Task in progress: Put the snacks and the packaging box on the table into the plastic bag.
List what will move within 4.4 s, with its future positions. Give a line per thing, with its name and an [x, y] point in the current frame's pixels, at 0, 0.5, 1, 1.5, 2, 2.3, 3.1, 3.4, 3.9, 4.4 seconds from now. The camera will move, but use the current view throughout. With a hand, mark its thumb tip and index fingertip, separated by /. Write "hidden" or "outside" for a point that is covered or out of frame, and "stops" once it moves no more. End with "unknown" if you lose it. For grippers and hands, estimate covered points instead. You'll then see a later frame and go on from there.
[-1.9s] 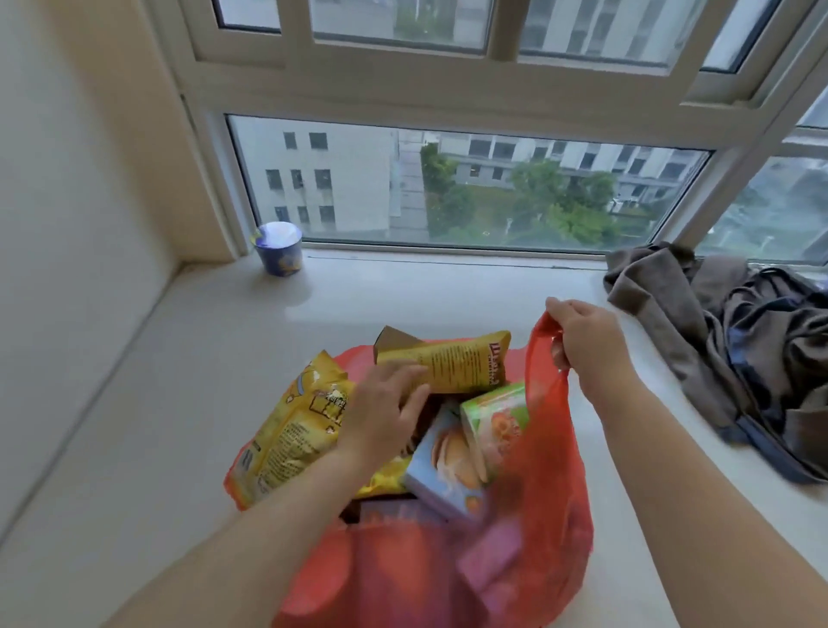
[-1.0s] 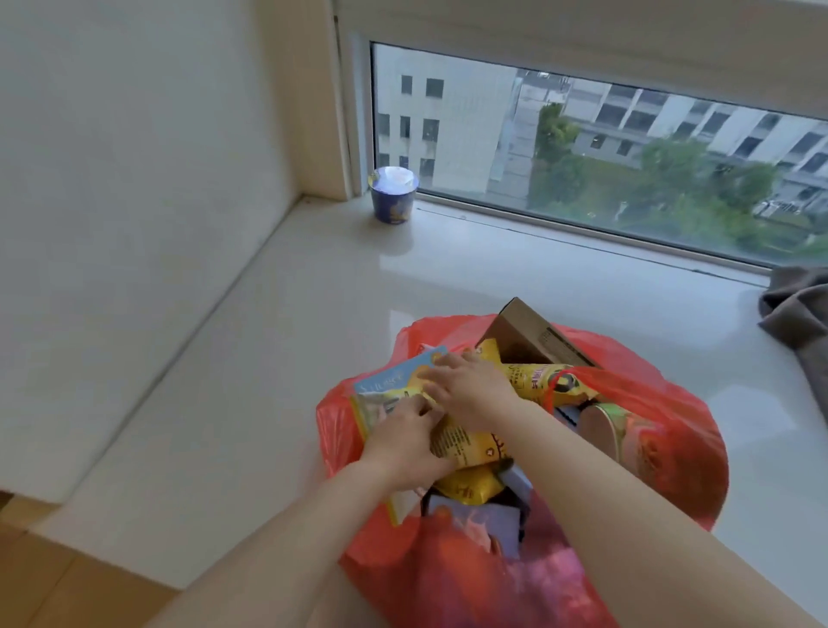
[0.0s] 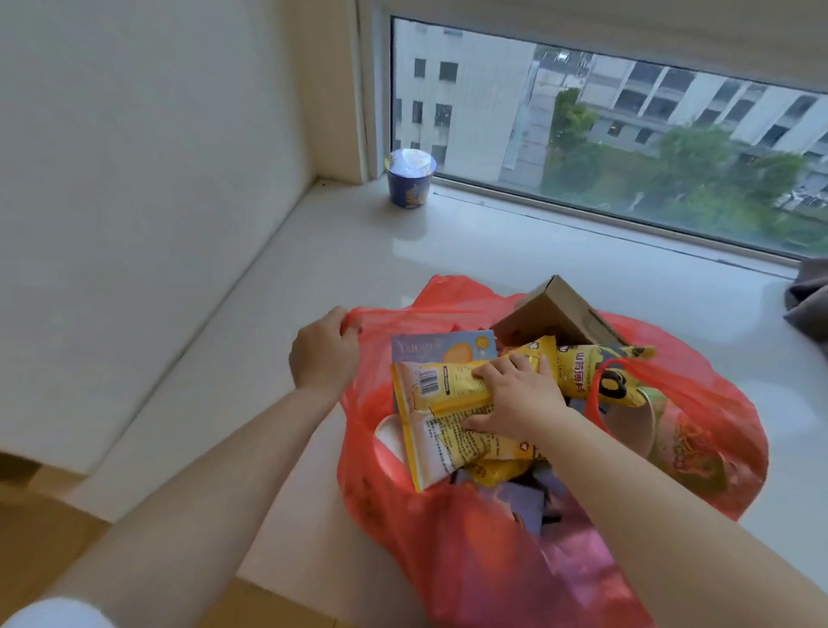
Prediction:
red plastic bag: [530, 466] [550, 485] [560, 470] [614, 477] [608, 478] [604, 518] [549, 456] [546, 453] [565, 463] [523, 420]
large yellow snack bag: [463, 414] [495, 442] [495, 442] [513, 369] [482, 366] [478, 409] stops
narrow yellow and black snack packet: [598, 372] [617, 376] [597, 384] [604, 403] [589, 421] stops
brown cardboard box: [556, 320] [556, 320] [556, 320] [631, 309] [595, 323] [559, 304] [584, 312] stops
green instant noodle cup: [660, 434] [660, 434] [660, 434] [717, 424] [690, 396] [674, 386] [643, 366] stops
left hand: [351, 312]/[347, 334] [390, 327]/[389, 331] [507, 248]/[513, 233] [492, 67]/[546, 27] [456, 87]/[486, 67] [438, 172]/[436, 139] [524, 352]/[539, 325] [495, 511]/[477, 455] [665, 408]/[665, 378] [464, 255]/[456, 256]
right hand: [458, 419]/[473, 366] [530, 379]/[538, 353] [794, 399]/[780, 395] outside outside [605, 373]/[608, 351] [748, 467]/[767, 507] [668, 422]/[670, 408] [630, 331]/[610, 316] [545, 244]/[541, 238]

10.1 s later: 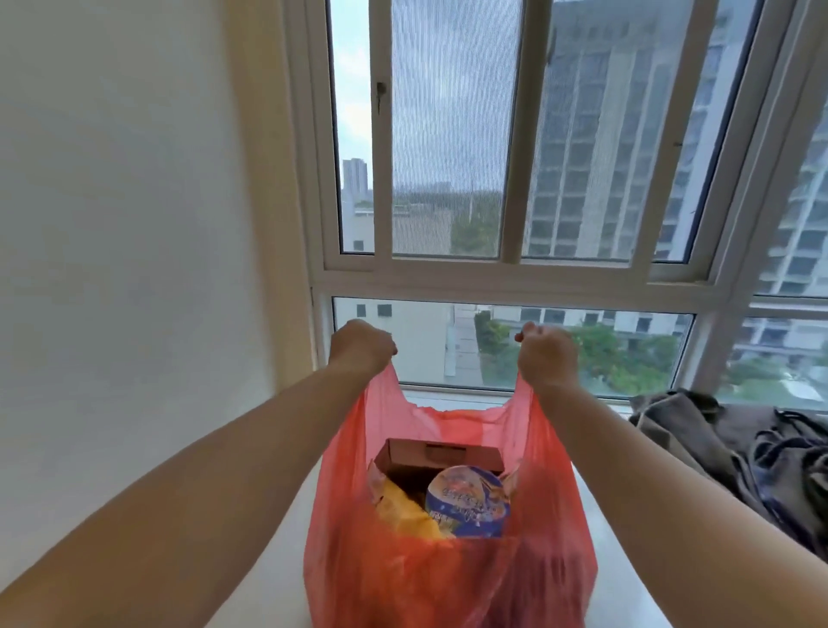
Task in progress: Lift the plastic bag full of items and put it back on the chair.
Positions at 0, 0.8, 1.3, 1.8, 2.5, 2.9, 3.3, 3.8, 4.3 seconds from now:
red plastic bag: [450, 524] [452, 506] outside hidden hidden outside outside hidden hidden
blue instant noodle bowl: [467, 504] [487, 514] outside hidden hidden outside outside hidden hidden
large yellow snack bag: [404, 514] [373, 530] outside hidden hidden hidden hidden hidden hidden
brown cardboard box: [437, 462] [394, 472] [297, 519] outside hidden outside outside hidden hidden
left hand: [381, 339]/[385, 344] [335, 283]/[353, 302] [194, 226]/[247, 270] unknown
right hand: [534, 324]/[520, 337] [492, 280]/[492, 304] [389, 237]/[397, 284] outside outside outside outside unknown

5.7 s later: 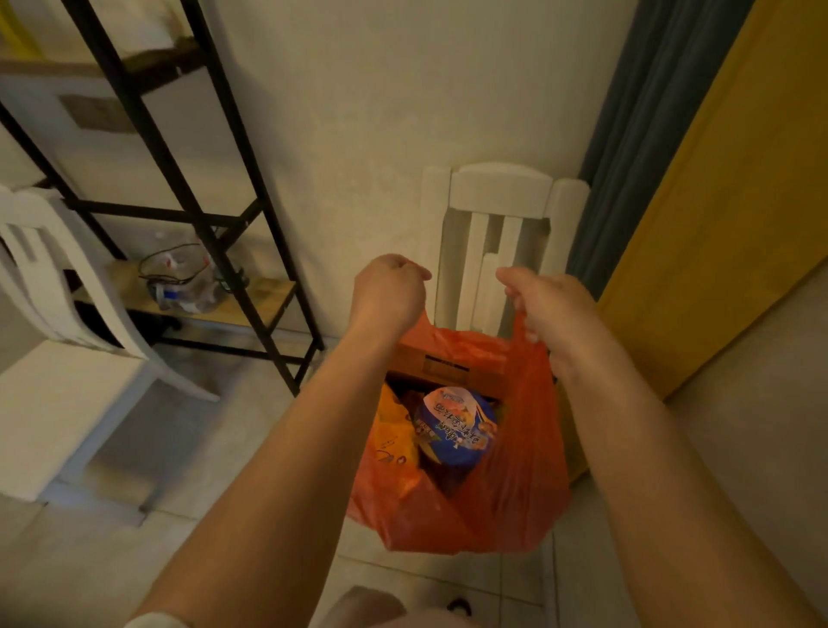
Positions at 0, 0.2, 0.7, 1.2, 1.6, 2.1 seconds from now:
red plastic bag: [459, 447] [486, 403] [498, 337] [498, 314] [499, 320] [492, 335]
blue instant noodle bowl: [454, 426] [487, 386] [501, 322] [492, 296] [509, 303] [509, 303]
large yellow snack bag: [392, 434] [436, 393] [459, 328] [453, 312] stops
brown cardboard box: [446, 372] [473, 340] [490, 292] [499, 272] [496, 279] [496, 279]
left hand: [403, 274]/[424, 265] [433, 249]/[457, 252] [473, 233]/[480, 238] [480, 230]/[489, 233] [475, 232]/[487, 233] [450, 259]/[462, 261]
right hand: [499, 262]/[501, 285] [522, 242]/[526, 259] [545, 236]/[549, 248] [565, 222]/[561, 229] [579, 236]/[577, 249] [577, 282]/[572, 291]

